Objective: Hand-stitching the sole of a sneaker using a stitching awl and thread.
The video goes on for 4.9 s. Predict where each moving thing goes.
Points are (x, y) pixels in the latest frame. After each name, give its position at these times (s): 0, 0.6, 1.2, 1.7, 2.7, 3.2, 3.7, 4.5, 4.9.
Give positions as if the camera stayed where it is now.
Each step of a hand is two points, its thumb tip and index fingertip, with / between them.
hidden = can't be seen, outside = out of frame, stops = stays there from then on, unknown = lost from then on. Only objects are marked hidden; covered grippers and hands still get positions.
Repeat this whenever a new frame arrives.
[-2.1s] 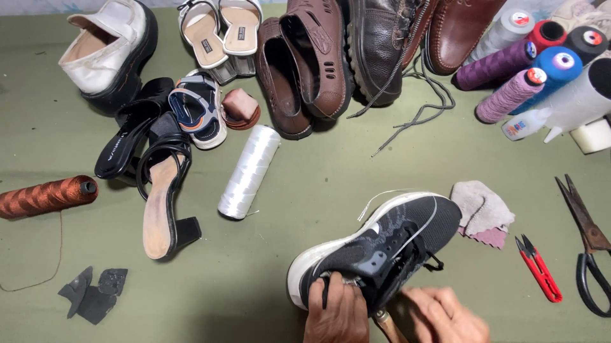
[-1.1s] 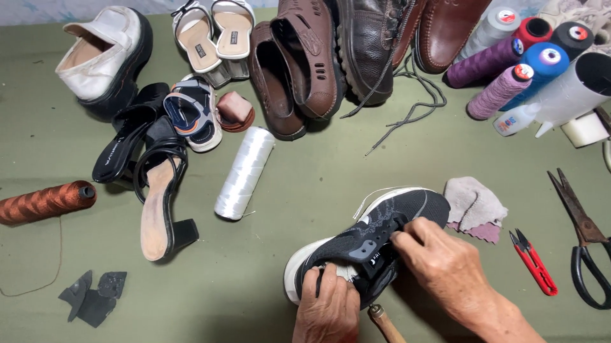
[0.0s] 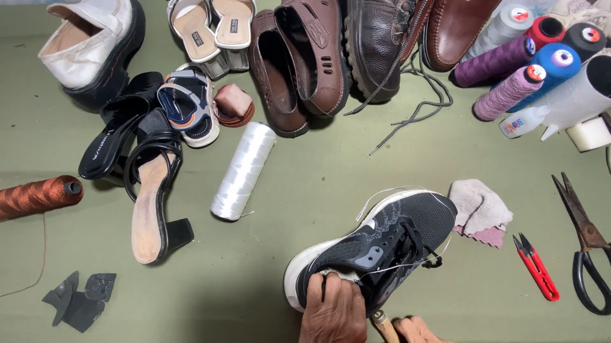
strand of white stitching thread: (406, 266) (412, 261) (442, 253) (446, 256) (448, 250) stops
left hand: (351, 293)/(349, 288) (357, 296)/(355, 293) (354, 298)/(351, 295) (358, 309)/(355, 298) (359, 297)/(360, 290) (362, 295)/(362, 296) (353, 302)/(351, 292) (352, 298)/(350, 300) (352, 298)/(351, 298)
right hand: (386, 313)/(388, 331) (392, 304)/(378, 288) (381, 306)/(372, 277) (387, 306)/(380, 286) (413, 304)/(404, 298) (392, 302)/(382, 285) (381, 315)/(378, 290) (397, 318)/(356, 268) (392, 320)/(358, 276)

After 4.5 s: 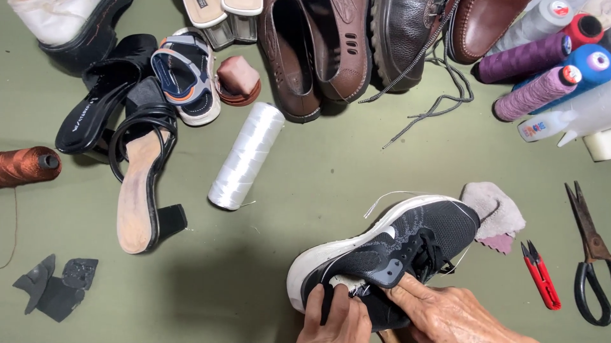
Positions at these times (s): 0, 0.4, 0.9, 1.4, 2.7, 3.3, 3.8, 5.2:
black sneaker with white sole: (384, 257) (383, 257) (383, 258) (384, 257) (385, 255) (387, 251) (396, 253) (390, 258)
strand of white stitching thread: (459, 259) (459, 258) (457, 258) (457, 258) (458, 260) (459, 257) (467, 255) (437, 281)
left hand: (358, 303)/(355, 304) (355, 302)/(355, 301) (359, 300)/(356, 299) (364, 299)/(360, 296) (367, 296)/(360, 296) (377, 286)/(373, 280) (375, 292)/(374, 291) (388, 316)/(381, 296)
right hand: (404, 326)/(363, 272) (398, 327)/(364, 278) (394, 327)/(367, 284) (398, 320)/(363, 273) (411, 316)/(387, 300) (412, 319)/(380, 285) (413, 320)/(398, 287) unknown

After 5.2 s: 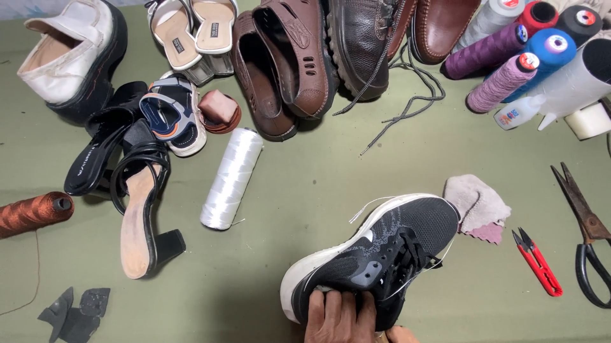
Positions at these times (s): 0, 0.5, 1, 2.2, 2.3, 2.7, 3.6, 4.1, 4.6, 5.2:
black sneaker with white sole: (370, 259) (372, 257) (377, 259) (391, 254) (387, 251) (387, 251) (388, 248) (386, 257) (367, 264) (369, 264)
wooden-handled stitching awl: hidden hidden (390, 341) (391, 336) (394, 334) (404, 335) (400, 334) (394, 331) (402, 338) (398, 339)
strand of white stitching thread: (415, 276) (412, 269) (415, 267) (420, 259) (419, 257) (417, 255) (419, 251) (413, 268) (395, 288) (394, 283)
left hand: (372, 315)/(364, 296) (352, 307)/(356, 321) (356, 303)/(358, 322) (349, 293)/(360, 316) (347, 305)/(356, 314) (341, 302)/(349, 314) (344, 300)/(354, 315) (360, 314)/(356, 324) (371, 334)/(367, 321) (355, 321)/(356, 308)

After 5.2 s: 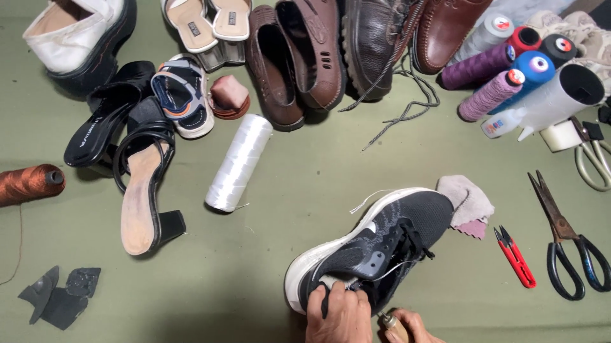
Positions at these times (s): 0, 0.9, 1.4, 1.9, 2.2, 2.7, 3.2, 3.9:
black sneaker with white sole: (370, 251) (378, 231) (368, 211) (376, 213) (375, 211) (376, 214) (371, 223) (315, 219)
wooden-handled stitching awl: (391, 326) (384, 324) (410, 321) (398, 274) (381, 272) (418, 276) (441, 282) outside
strand of white stitching thread: (393, 269) (352, 274) (362, 268) (362, 268) (359, 269) (385, 282) (407, 293) (487, 280)
left hand: (357, 304)/(357, 293) (349, 274)/(347, 280) (354, 266)/(348, 260) (362, 274)/(359, 265) (360, 270)/(354, 264) (365, 277)/(358, 256) (350, 271)/(342, 275) (311, 271)/(300, 263)
right hand: (388, 321)/(386, 323) (390, 326)/(377, 342) (412, 327)/(399, 329) (381, 283)/(381, 277) (364, 280)/(368, 284) (396, 289)/(396, 291) (424, 306)/(403, 294) outside

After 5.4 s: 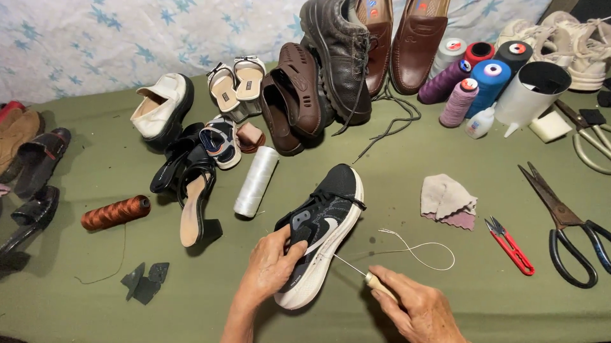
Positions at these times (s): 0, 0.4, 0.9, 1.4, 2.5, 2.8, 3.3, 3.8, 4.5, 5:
black sneaker with white sole: (319, 234) (313, 230) (336, 233) (322, 244) (357, 235) (352, 233) (345, 263) (351, 270) (352, 274) (350, 278)
wooden-handled stitching awl: (371, 280) (358, 272) (412, 241) (396, 262) (431, 242) (409, 238) (420, 234) (391, 278) (383, 268) (384, 280)
left hand: (302, 243)/(289, 253) (295, 239)/(280, 251) (308, 265)/(291, 267) (320, 266)/(321, 249) (389, 239)/(373, 210) (370, 241)/(370, 217) (334, 236)/(331, 236) (339, 244)/(333, 253) (340, 247)/(326, 250) (340, 245)/(326, 246)
right hand: (378, 292)/(374, 270) (364, 283)/(360, 260) (406, 252)/(413, 238) (385, 274)/(388, 259) (412, 250)/(425, 242) (405, 253)/(413, 241) (413, 247)/(420, 228) (409, 292)/(398, 277) (407, 274)/(390, 263) (401, 295)/(391, 276)

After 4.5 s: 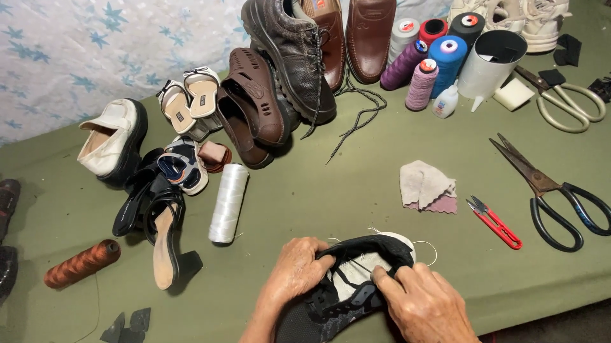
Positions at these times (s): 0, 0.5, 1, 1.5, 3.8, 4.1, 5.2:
black sneaker with white sole: (344, 288) (343, 290) (346, 291) (346, 292) (357, 263) (345, 262) (367, 242)
wooden-handled stitching awl: (374, 276) (378, 286) (377, 284) (376, 284) hidden hidden (401, 280)
left hand: (327, 261)/(312, 267) (327, 257)/(312, 262) (329, 258)/(316, 264) (329, 260)/(316, 266) (324, 283)/(337, 281) (326, 281)/(336, 273) (342, 221)/(349, 206)
right hand: (400, 279)/(380, 271) (398, 298)/(384, 280) (389, 300)/(380, 278) (387, 299)/(380, 276) (394, 285)/(394, 278) (386, 277)/(382, 276) (398, 267)/(393, 251)

